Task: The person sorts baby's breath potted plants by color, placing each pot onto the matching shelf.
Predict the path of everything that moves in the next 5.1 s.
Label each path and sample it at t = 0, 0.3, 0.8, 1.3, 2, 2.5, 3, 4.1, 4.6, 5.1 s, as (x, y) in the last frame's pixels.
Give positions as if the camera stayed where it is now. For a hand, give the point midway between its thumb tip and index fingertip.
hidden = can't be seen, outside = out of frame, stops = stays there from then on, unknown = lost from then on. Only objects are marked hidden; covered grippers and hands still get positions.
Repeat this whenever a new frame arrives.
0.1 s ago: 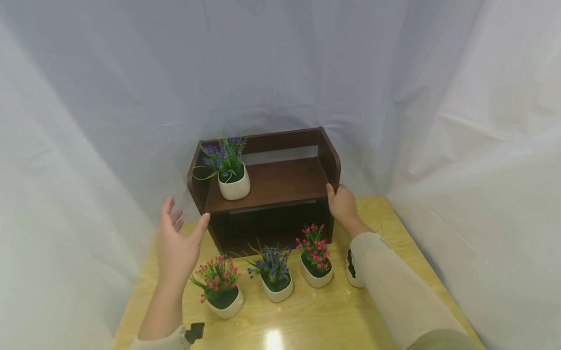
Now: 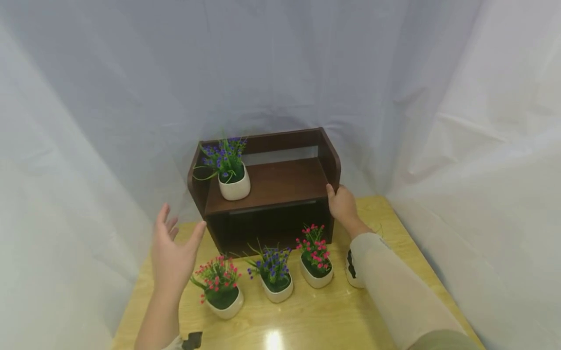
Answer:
white pot with pink-red flowers: (223, 292) (223, 292) (223, 292) (223, 292) (223, 292) (223, 290) (224, 285) (225, 269) (230, 252) (239, 248)
left hand: (181, 210) (172, 234) (167, 284) (185, 309) (212, 304) (218, 296) (222, 289) (219, 269) (224, 257) (233, 254)

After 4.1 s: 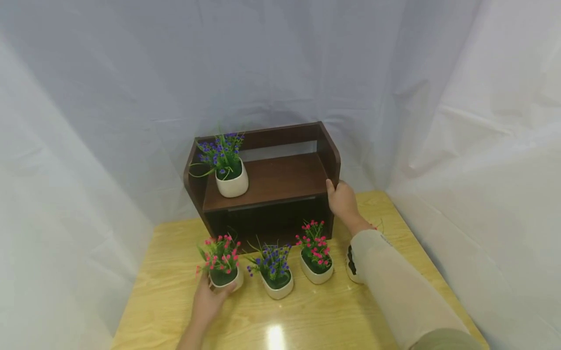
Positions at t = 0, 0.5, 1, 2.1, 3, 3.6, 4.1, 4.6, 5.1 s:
white pot with pink-red flowers: (224, 268) (229, 251) (237, 246) (240, 238) (242, 230) stops
left hand: (218, 268) (223, 255) (231, 252) (235, 242) (235, 232) (236, 229) (235, 229) (233, 231) (224, 245)

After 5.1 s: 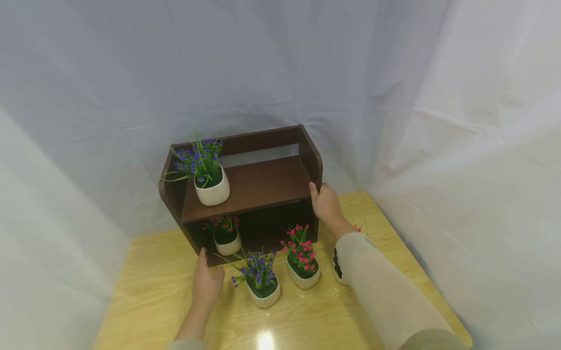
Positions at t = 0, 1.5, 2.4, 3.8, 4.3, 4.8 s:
white pot with purple-blue flowers: (262, 281) (262, 281) (263, 280) (261, 276) (262, 264) (269, 240)
left hand: (207, 255) (243, 301) (255, 286) (250, 280) (251, 270) (256, 246)

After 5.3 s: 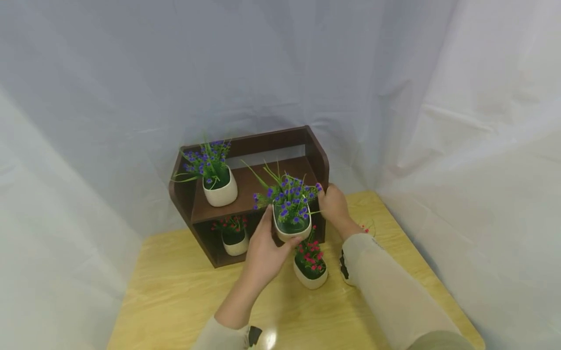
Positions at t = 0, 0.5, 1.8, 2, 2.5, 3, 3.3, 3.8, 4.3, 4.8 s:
white pot with purple-blue flowers: (291, 213) (284, 191) (279, 169) stops
left hand: (278, 218) (273, 200) (271, 178) (270, 176) (270, 173) (266, 171) (265, 171) (253, 207) (247, 248) (259, 282)

